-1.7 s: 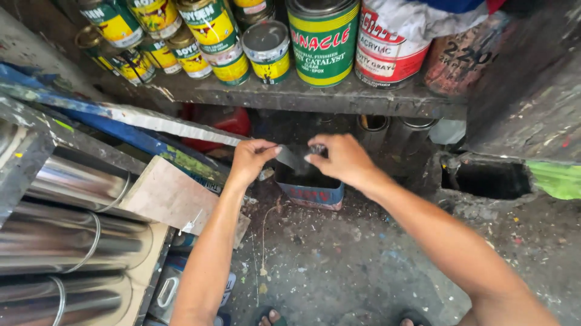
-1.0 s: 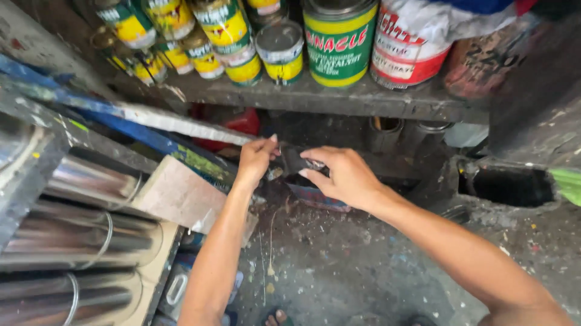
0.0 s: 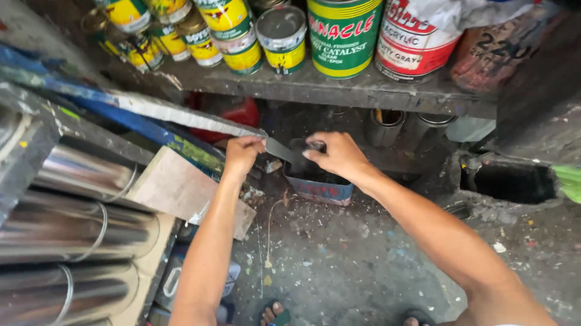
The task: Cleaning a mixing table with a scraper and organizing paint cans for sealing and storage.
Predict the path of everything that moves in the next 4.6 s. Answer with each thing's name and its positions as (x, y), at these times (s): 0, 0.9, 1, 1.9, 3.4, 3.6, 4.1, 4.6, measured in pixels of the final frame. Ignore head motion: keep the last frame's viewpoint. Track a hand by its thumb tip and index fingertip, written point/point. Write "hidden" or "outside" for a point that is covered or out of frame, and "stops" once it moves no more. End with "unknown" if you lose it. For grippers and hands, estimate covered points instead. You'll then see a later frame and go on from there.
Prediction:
long metal spatula: (283, 152) (303, 145) (306, 146) (278, 152) (291, 149) stops
small dark-handled brush: (315, 147) (337, 132) (340, 139) (315, 149) (328, 156) (329, 153) (314, 174) (327, 156)
left hand: (267, 145)/(265, 141) (291, 116)/(295, 135) (292, 117)/(296, 137) (268, 144)/(263, 143) (279, 131)/(270, 144) (283, 132)/(273, 147) (283, 127)/(283, 139) (284, 131)/(279, 141)
right hand: (308, 154)/(306, 142) (328, 143)/(324, 127) (332, 143)/(329, 132) (308, 158)/(306, 146) (323, 161)/(324, 153) (325, 161)/(323, 150) (313, 184)/(303, 167) (321, 171)/(320, 159)

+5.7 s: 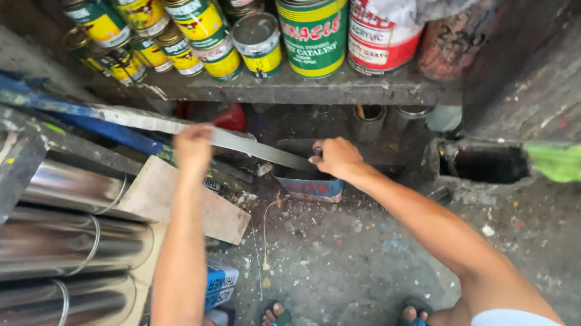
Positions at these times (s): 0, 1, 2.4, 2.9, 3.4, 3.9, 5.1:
long metal spatula: (259, 150) (292, 156) (240, 133) (247, 130) (252, 140) (219, 136) (264, 184)
small dark-handled brush: (318, 152) (320, 148) (328, 149) (339, 153) stops
blue and white rag: (422, 9) (422, 9) (422, 9) (422, 9) (422, 9) outside (202, 191)
left hand: (210, 130)/(213, 131) (282, 146)/(278, 140) (172, 109)/(176, 112) (200, 99)/(206, 98) (213, 107)/(219, 110) (176, 107)/(182, 113) (170, 188)/(174, 193)
right hand: (313, 159)/(315, 153) (313, 154)/(311, 142) (324, 153)/(326, 145) (339, 162)/(336, 142) (345, 112)/(348, 112) outside (209, 204)/(207, 180)

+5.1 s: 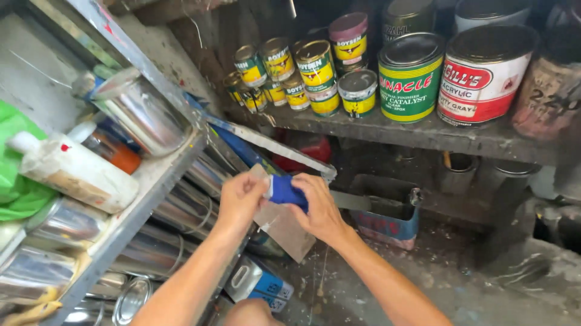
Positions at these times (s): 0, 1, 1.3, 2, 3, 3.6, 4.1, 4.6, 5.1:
long metal spatula: (334, 198) (303, 188) (367, 128) (332, 148) (281, 170) (280, 154) (286, 152) (261, 82) hidden
blue and white rag: (287, 191) (405, 129) (328, 167) (328, 191) (364, 213) (380, 159) (410, 211) (463, 102) hidden
left hand: (266, 183)/(266, 188) (213, 226)/(215, 224) (278, 203)/(284, 204) (306, 191)/(302, 194) (190, 101)/(207, 129) (228, 135)/(230, 141) unknown
right hand: (289, 202)/(293, 182) (438, 113)/(421, 101) (325, 162)/(323, 164) (317, 177)/(319, 185) (350, 219)/(364, 210) (397, 173)/(388, 137) (398, 211)/(395, 193) (443, 86)/(420, 43) unknown

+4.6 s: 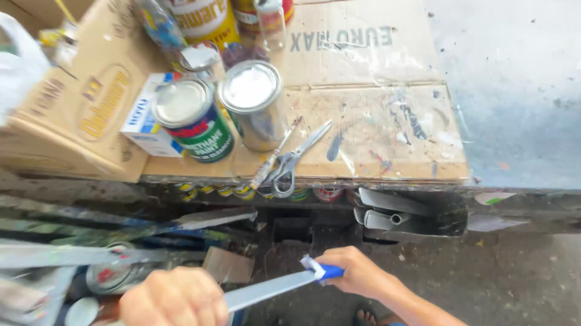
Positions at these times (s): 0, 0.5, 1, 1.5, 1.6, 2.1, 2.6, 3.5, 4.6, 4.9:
long metal spatula: (259, 292) (274, 324) (286, 210) (263, 111) (264, 98) (279, 96) (308, 302) (538, 187) (364, 223) (386, 202)
blue and white rag: (323, 270) (415, 300) (456, 309) (406, 243) (401, 234) (430, 216) (470, 194) outside outside (568, 257)
right hand: (318, 279)/(309, 266) (409, 320)/(401, 312) (426, 317)/(434, 313) (387, 243)/(393, 252) (380, 234)/(391, 244) (413, 228)/(411, 217) (455, 162)/(449, 186) outside/(546, 244) (571, 274)/(572, 277) (558, 260)/(548, 249)

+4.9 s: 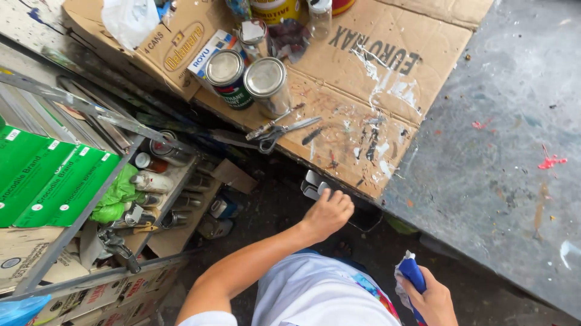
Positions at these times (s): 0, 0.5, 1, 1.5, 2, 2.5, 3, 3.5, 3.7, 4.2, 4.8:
blue and white rag: (410, 279) (366, 220) (337, 220) (346, 224) (366, 204) (308, 171) (348, 171) (331, 180) (357, 160) (309, 168) (311, 155)
black-handled scissors: (280, 134) (280, 134) (280, 134) (282, 125) (297, 137) (298, 139) (283, 156) (288, 157) (291, 163) (288, 204) (286, 201)
left hand: (342, 208)/(347, 202) (262, 129)/(256, 121) (273, 135)/(266, 124) (282, 154)/(273, 131) (277, 131)/(280, 128) (282, 150)/(288, 147) (289, 175)/(282, 178) (291, 168)/(294, 172) (293, 176)/(294, 180) (297, 202)/(290, 203) (300, 192)/(296, 194)
right hand: (400, 276)/(408, 270) (363, 231)/(369, 211) (337, 217)/(342, 207) (343, 221)/(347, 213) (390, 197)/(369, 185) (292, 171)/(299, 166) (355, 163)/(348, 156) (362, 167)/(333, 157) (398, 162)/(356, 136) (320, 166)/(314, 164) (310, 149)/(312, 141)

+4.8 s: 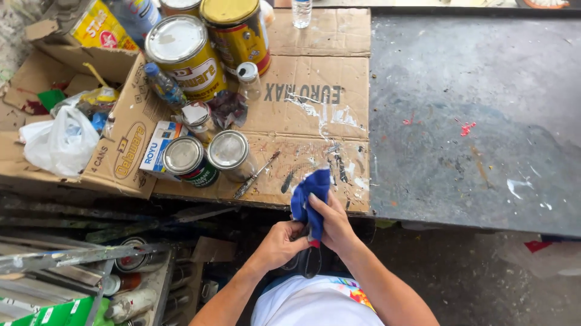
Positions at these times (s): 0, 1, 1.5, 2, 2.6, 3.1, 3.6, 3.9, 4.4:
blue and white rag: (311, 201) (320, 184) (334, 156) (312, 191) (347, 174) (307, 213) (358, 225) (318, 207) (331, 241)
black-handled scissors: (311, 254) (310, 232) (309, 228) (303, 240) (294, 208) (275, 170) (238, 187) (263, 188) (282, 237)
left hand: (317, 239)/(314, 243) (314, 238)/(319, 233) (311, 239)/(308, 241) (312, 230)/(316, 224) (294, 219)/(292, 218) (272, 184)/(275, 183) (219, 177)/(226, 175) (250, 179)/(255, 177) (262, 252)/(264, 241)
right hand: (310, 197)/(305, 188) (315, 177)/(310, 174) (339, 141)/(322, 150) (312, 179)/(304, 178) (367, 163)/(342, 155) (311, 209)/(303, 211) (355, 216)/(354, 226) (317, 207)/(305, 210) (321, 251)/(317, 253)

